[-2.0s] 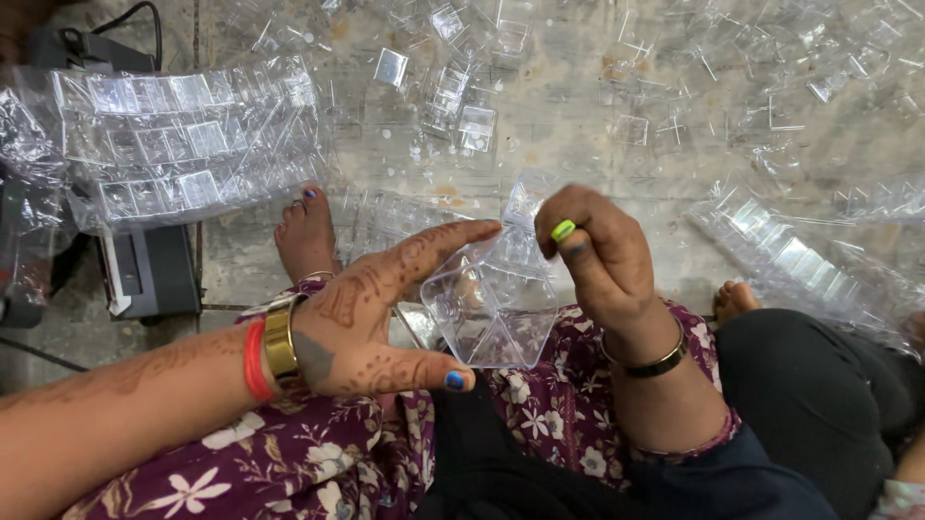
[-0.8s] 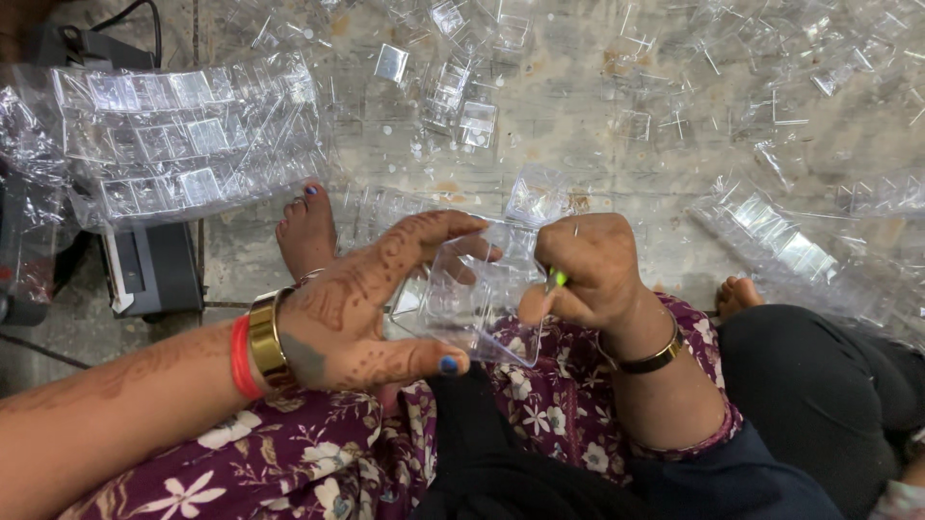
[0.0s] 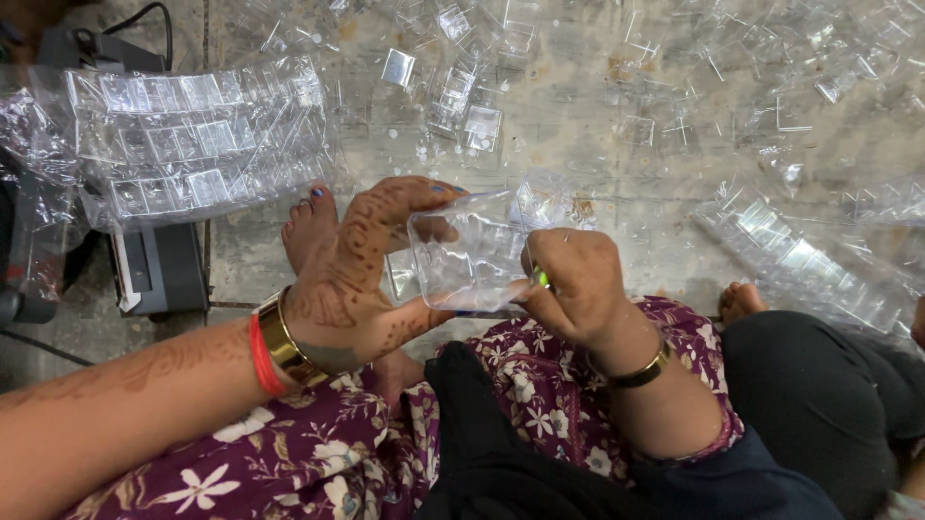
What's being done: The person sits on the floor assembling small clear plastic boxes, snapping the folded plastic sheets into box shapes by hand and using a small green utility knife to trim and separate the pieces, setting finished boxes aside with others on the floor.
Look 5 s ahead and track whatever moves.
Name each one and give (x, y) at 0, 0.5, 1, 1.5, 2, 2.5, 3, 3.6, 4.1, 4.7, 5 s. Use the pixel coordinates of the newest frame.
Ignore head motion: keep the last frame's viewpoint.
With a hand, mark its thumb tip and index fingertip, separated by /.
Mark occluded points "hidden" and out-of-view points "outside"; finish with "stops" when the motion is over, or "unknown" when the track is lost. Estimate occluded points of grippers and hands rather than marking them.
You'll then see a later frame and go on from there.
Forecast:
small green utility knife: (541, 277) (548, 267) (526, 265) (543, 265) (526, 275) (638, 202) (592, 191) (678, 124) (680, 168) (657, 171) (648, 216)
clear plastic box: (471, 254) (473, 254) (466, 273) (494, 268) (500, 268) (610, 198) (581, 196) (698, 95) hidden hidden hidden
clear plastic box: hidden hidden hidden hidden hidden hidden hidden hidden hidden (544, 223) (586, 260)
left hand: (455, 315)/(434, 196) (441, 335)/(430, 208) (456, 328)/(444, 216) (464, 337)/(468, 239) (455, 339)/(468, 272) (467, 291)/(475, 217) (508, 263)/(521, 180) (522, 241)/(526, 152) (526, 235)/(522, 131) (524, 241)/(549, 173) (554, 265)/(581, 211)
right hand: (513, 287)/(535, 273) (513, 276)/(535, 266) (499, 324)/(497, 212) (538, 282)/(500, 214) (535, 296)/(488, 219) (583, 222)/(612, 144) (585, 227)/(574, 159) (676, 131)/(674, 105) (643, 165)/(627, 126) (671, 148)/(635, 153) (656, 255)/(638, 222)

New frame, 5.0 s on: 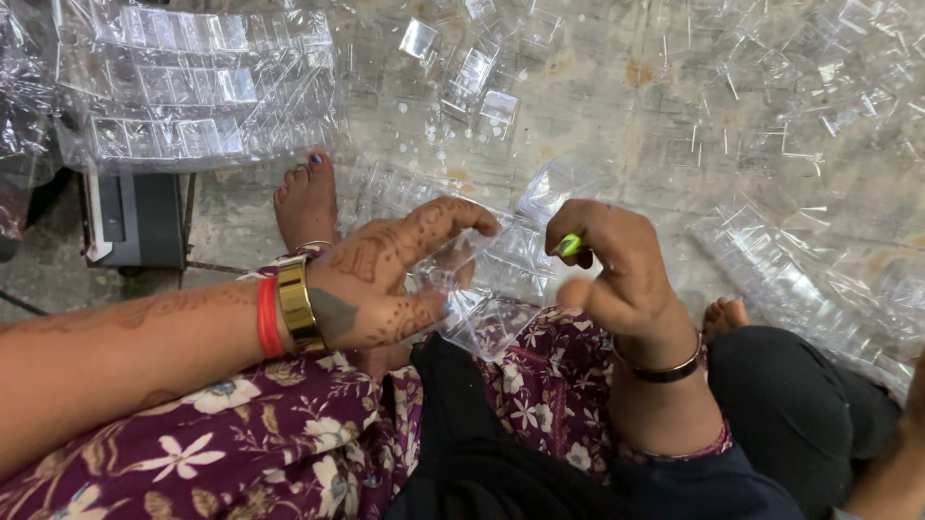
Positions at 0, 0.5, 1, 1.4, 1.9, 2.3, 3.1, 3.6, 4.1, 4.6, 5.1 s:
small green utility knife: (569, 246) (564, 274) (588, 254) (580, 265) (640, 241) (619, 231) (662, 212) (608, 225) (651, 177) (709, 161) (679, 168)
clear plastic box: (488, 296) (499, 319) (513, 274) (506, 263) (563, 251) (559, 254) (545, 216) (546, 236) (620, 182) (700, 142) (669, 157)
left hand: (444, 299)/(490, 228) (477, 328)/(507, 256) (489, 340)/(503, 200) (497, 327)/(501, 197) (531, 314)/(537, 207) (514, 314)/(532, 222) (537, 265)/(499, 130) (523, 271)/(516, 178) (511, 269)/(504, 174) (463, 276)/(464, 195) (422, 291)/(430, 226)
right hand: (569, 305)/(562, 252) (539, 371)/(562, 267) (554, 313)/(583, 252) (540, 308)/(573, 256) (617, 253)/(621, 239) (586, 327)/(607, 234) (653, 226)/(636, 227) (581, 246)/(561, 180) (604, 211)/(636, 142) (687, 158)/(703, 169) (666, 168)/(693, 153)

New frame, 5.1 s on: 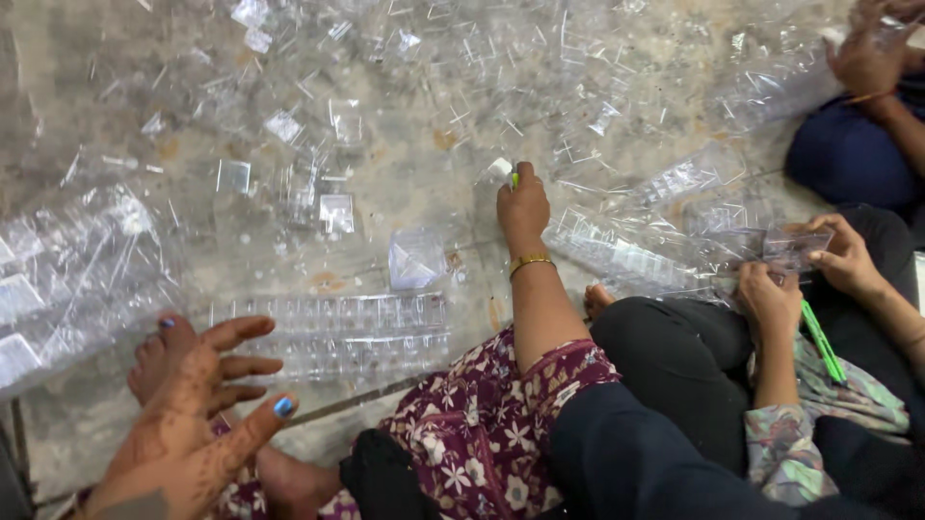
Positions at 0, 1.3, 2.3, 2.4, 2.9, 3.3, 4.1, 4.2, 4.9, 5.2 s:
small green utility knife: (513, 179) (407, 376) (386, 384) (391, 391) (401, 393) (395, 383) (423, 388) (415, 386) (404, 420) (395, 416)
clear plastic box: hidden (342, 393) (353, 440) (353, 432) (357, 403) (365, 407) (376, 418) (370, 416) (352, 423) (361, 431)
left hand: (279, 410)/(264, 330) (341, 415)/(330, 344) (321, 428)/(355, 379) (319, 430)/(347, 374) (328, 429)/(356, 356) (370, 455)/(343, 365) (371, 472)/(343, 391) (378, 460)/(341, 388) (369, 459)/(320, 423) (366, 468)/(347, 417)
right hand: (503, 183)/(518, 163) (377, 392)/(363, 355) (398, 466)/(392, 379) (393, 455)/(395, 382) (388, 416)/(401, 385) (403, 448)/(403, 381) (401, 419)/(421, 384) (404, 442)/(417, 385) (376, 442)/(402, 412) (375, 458)/(372, 376)

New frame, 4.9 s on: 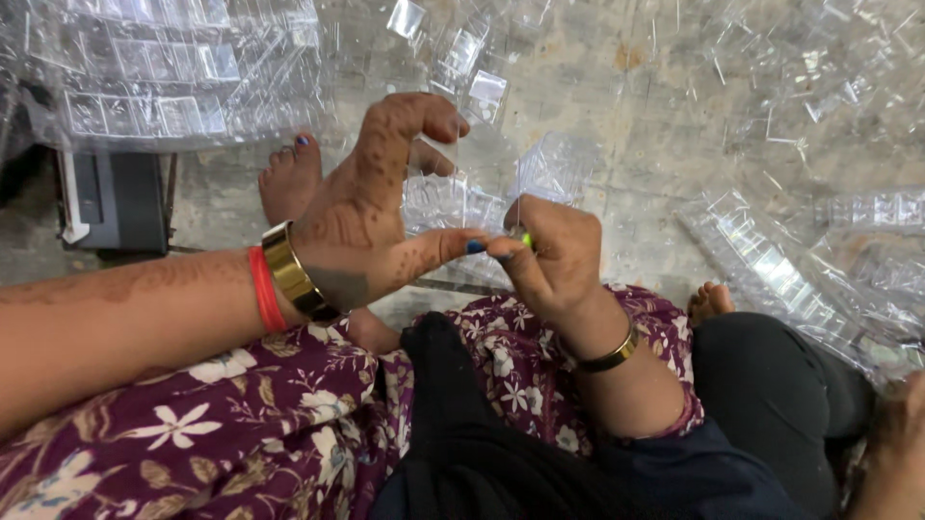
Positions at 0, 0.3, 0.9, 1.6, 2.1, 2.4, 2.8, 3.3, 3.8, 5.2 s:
small green utility knife: (525, 240) (527, 215) (560, 249) (532, 281) (526, 279) (509, 286) (517, 275) (648, 210) (607, 201) (678, 166)
clear plastic box: (470, 195) (477, 210) (498, 240) (471, 245) (481, 241) (468, 250) (467, 241) hidden hidden hidden
left hand: (478, 248)/(449, 134) (456, 273)/(482, 157) (437, 210)/(450, 123) (387, 152)/(415, 167) (405, 239)/(441, 165) (403, 214)/(428, 191) (420, 260)/(437, 187) (403, 234)/(408, 165) (403, 233)/(405, 166) (411, 135)/(433, 112)
right hand: (485, 243)/(518, 236) (487, 249)/(510, 157) (497, 277)/(544, 168) (467, 286)/(497, 223) (473, 264)/(502, 237) (478, 279)/(472, 239) (483, 282)/(487, 224) (614, 223)/(627, 146) (597, 221)/(577, 163) (660, 131)/(667, 118)

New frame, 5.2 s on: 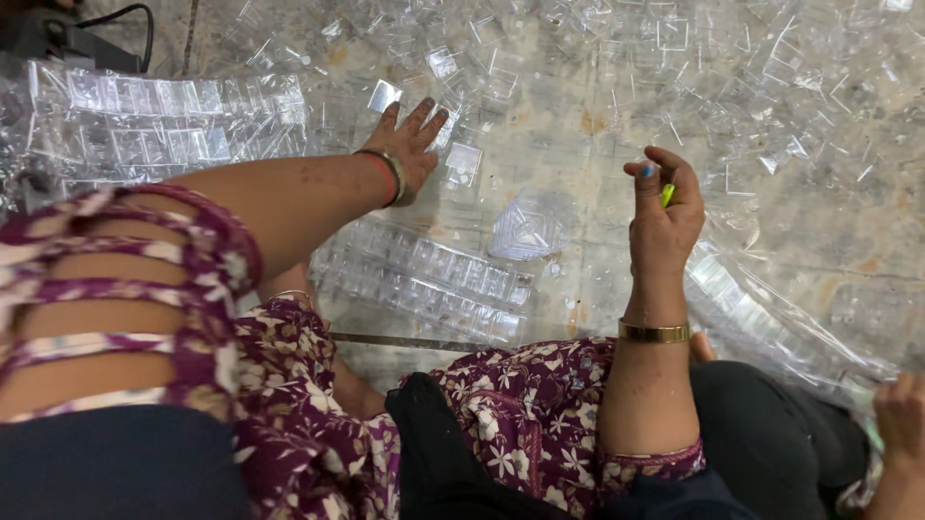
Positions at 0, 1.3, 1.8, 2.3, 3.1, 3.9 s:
small green utility knife: (666, 195) (638, 189) (616, 249) (513, 298) (498, 328) (481, 300)
clear plastic box: (462, 165) (462, 165) (436, 183) (451, 291) (389, 311) (391, 321)
left hand: (404, 180)/(425, 158) (409, 166)/(429, 115) (378, 203)/(436, 153) (412, 348)/(411, 174) (387, 334)/(449, 229) (317, 287)/(426, 266)
right hand: (645, 163)/(650, 151) (617, 164)/(626, 149) (587, 217)/(593, 174) (472, 302)/(490, 210) (428, 338)/(444, 247) (458, 360)/(478, 291)

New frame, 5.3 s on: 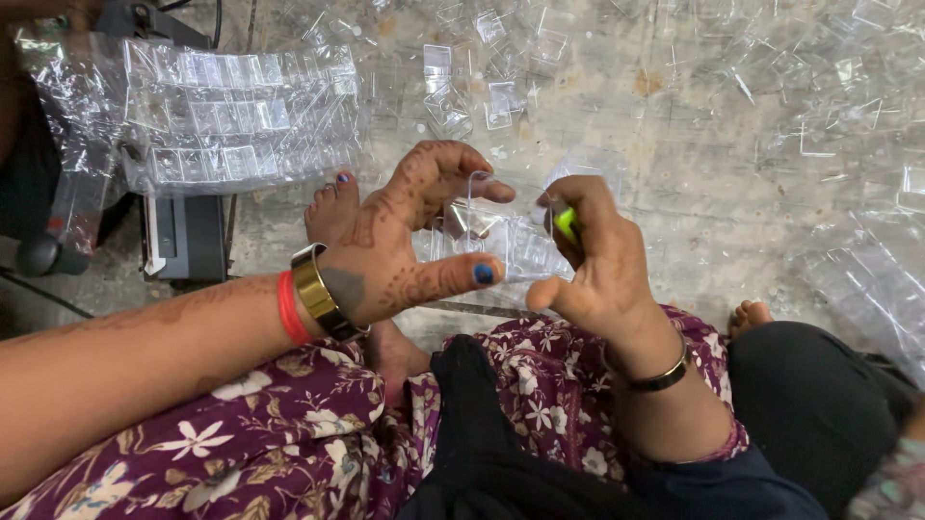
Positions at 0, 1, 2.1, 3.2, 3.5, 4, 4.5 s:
small green utility knife: (565, 222) (567, 227) (550, 242) (569, 214) (551, 231) (574, 228) (592, 200)
clear plastic box: (509, 231) (509, 231) (493, 216) (491, 167) (484, 184) (497, 179) (509, 183)
left hand: (486, 280)/(485, 169) (488, 293)/(488, 191) (496, 288)/(484, 151) (490, 191)/(482, 125) (482, 202)/(467, 113) (477, 204)/(488, 111) (502, 247)/(485, 115)
right hand: (532, 300)/(552, 205) (536, 296)/(566, 240) (507, 275)/(544, 242) (507, 236)/(561, 148) (495, 230)/(525, 161) (508, 248)/(535, 183) (538, 233)/(564, 158)

